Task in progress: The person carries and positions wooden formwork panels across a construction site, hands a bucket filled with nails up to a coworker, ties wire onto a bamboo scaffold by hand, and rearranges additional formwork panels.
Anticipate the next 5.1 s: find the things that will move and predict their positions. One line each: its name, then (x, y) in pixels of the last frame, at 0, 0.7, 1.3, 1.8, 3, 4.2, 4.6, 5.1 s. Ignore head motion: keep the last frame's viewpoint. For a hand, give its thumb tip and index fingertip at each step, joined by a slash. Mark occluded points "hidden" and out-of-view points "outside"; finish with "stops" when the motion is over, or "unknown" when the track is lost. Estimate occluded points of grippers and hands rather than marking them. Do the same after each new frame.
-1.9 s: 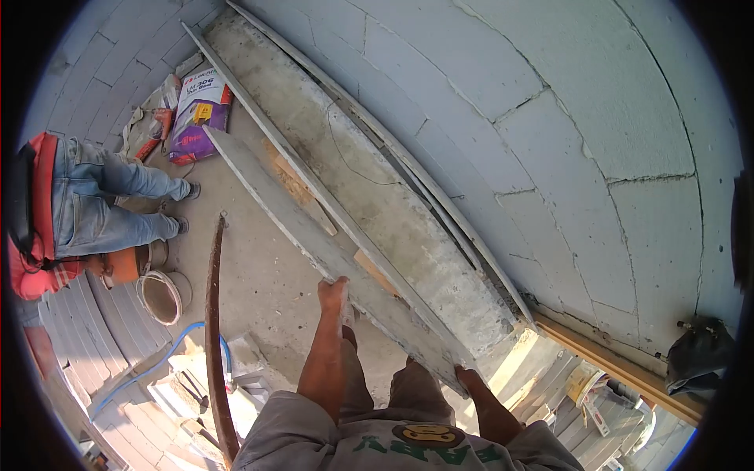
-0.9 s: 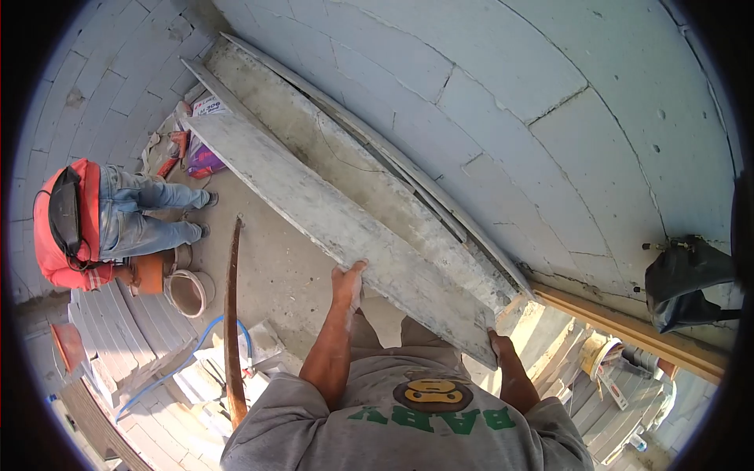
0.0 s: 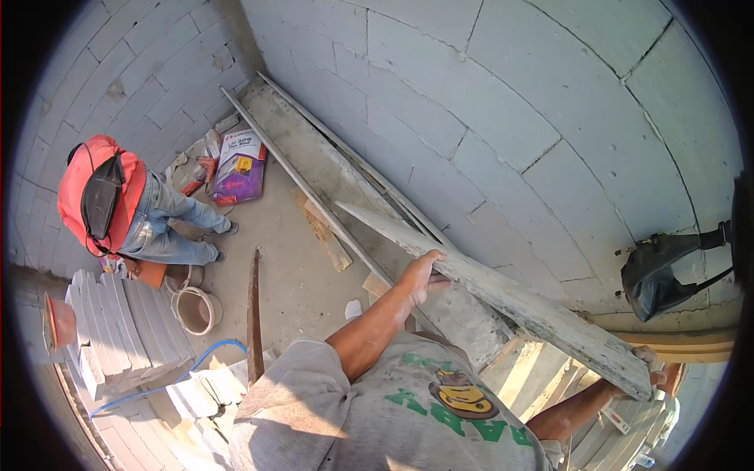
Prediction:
cement-stained formwork panel: (501, 294) (578, 345) (603, 431) (600, 456) (585, 443) (616, 419) (609, 443) (614, 450)
left hand: (444, 254)/(449, 259) (446, 263)/(436, 277) (440, 256)/(437, 263) (465, 288)/(457, 292) (490, 317)/(481, 317) (476, 312)/(468, 315) (511, 339)/(502, 340) (528, 383)/(520, 383)

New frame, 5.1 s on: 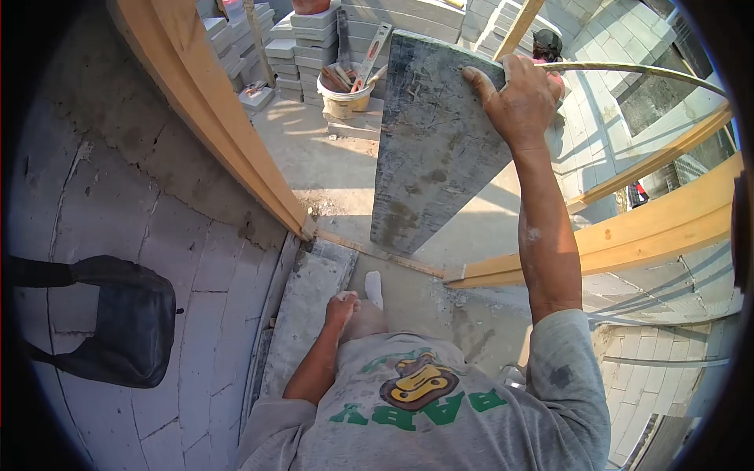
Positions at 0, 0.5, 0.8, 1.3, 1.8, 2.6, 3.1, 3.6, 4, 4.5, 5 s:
cement-stained formwork panel: (434, 147) (425, 101) (408, 105) (318, 96) (313, 109) (310, 124) (308, 121) (305, 100) (295, 82) (303, 75) (285, 59)
left hand: (353, 291)/(357, 296) (372, 209)/(361, 207) (376, 179)/(362, 165) (331, 203)/(323, 210) (356, 220)/(355, 226) (333, 257)/(334, 262) (329, 255)/(330, 259) (327, 208)/(325, 216) (335, 155)/(325, 173) (316, 127)/(288, 154) (291, 110)/(269, 129)
right hand: (469, 73)/(508, 66) (464, 55)/(487, 53) (433, 43)/(448, 24) (323, 22)/(333, 4) (292, 19)/(295, 2) (296, 19)/(299, 0) (299, 21)/(304, 3) (291, 13)/outside (287, 10)/outside (296, 10)/outside outside

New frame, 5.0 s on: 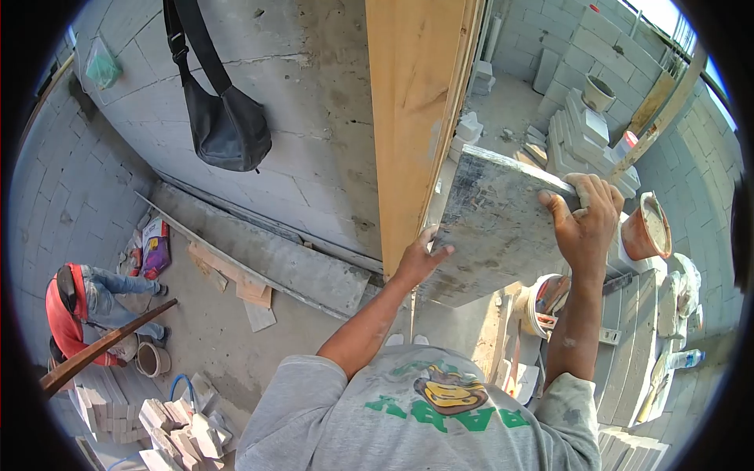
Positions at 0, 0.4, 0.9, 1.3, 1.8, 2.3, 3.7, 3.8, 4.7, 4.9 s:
cement-stained formwork panel: (489, 230) (511, 232) (534, 239) (583, 215) (590, 178) (578, 132) (532, 97) (532, 95) (528, 96) (529, 89)
left hand: (450, 252)/(433, 232) (441, 272)/(426, 250) (490, 262)/(484, 250) (538, 241)/(529, 237) (566, 197)/(560, 195) (551, 146)/(548, 144) (527, 119)/(519, 113) (527, 118)/(519, 112) (515, 112)/(510, 112) (512, 112)/(506, 112)
right hand: (547, 193)/(574, 182) (568, 195)/(590, 187) (600, 205)/(616, 194) (638, 188)/(652, 174) (613, 207)/(624, 203) (599, 156)/(597, 153) (557, 101)/(551, 101) (557, 102)/(550, 102) (547, 101)/(542, 104) (549, 82)/(546, 87)

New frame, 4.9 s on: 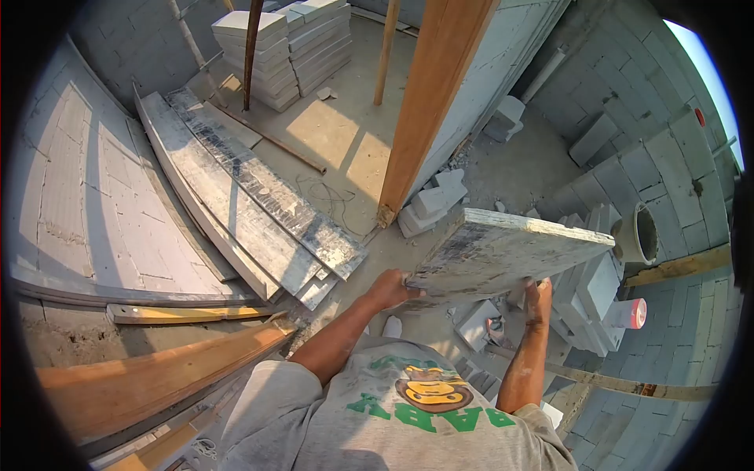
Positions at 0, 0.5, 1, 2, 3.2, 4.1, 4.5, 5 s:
cement-stained formwork panel: (489, 261) (480, 288) (474, 270) (529, 181) (497, 152) (470, 161) stops
left hand: (421, 294)/(418, 281) (421, 304)/(428, 289) (370, 282)/(369, 266) (447, 245)/(438, 233) (396, 255)/(384, 254) (367, 293)/(359, 292) (314, 343)/(308, 342) (302, 367)/(301, 366)
right hand: (531, 281)/(533, 264) (571, 223)/(554, 237) (626, 186)/(600, 210) (580, 111)/(576, 132) (545, 48)/(541, 59) (472, 105)/(487, 106) (379, 187)/(388, 180) (324, 270)/(334, 261)

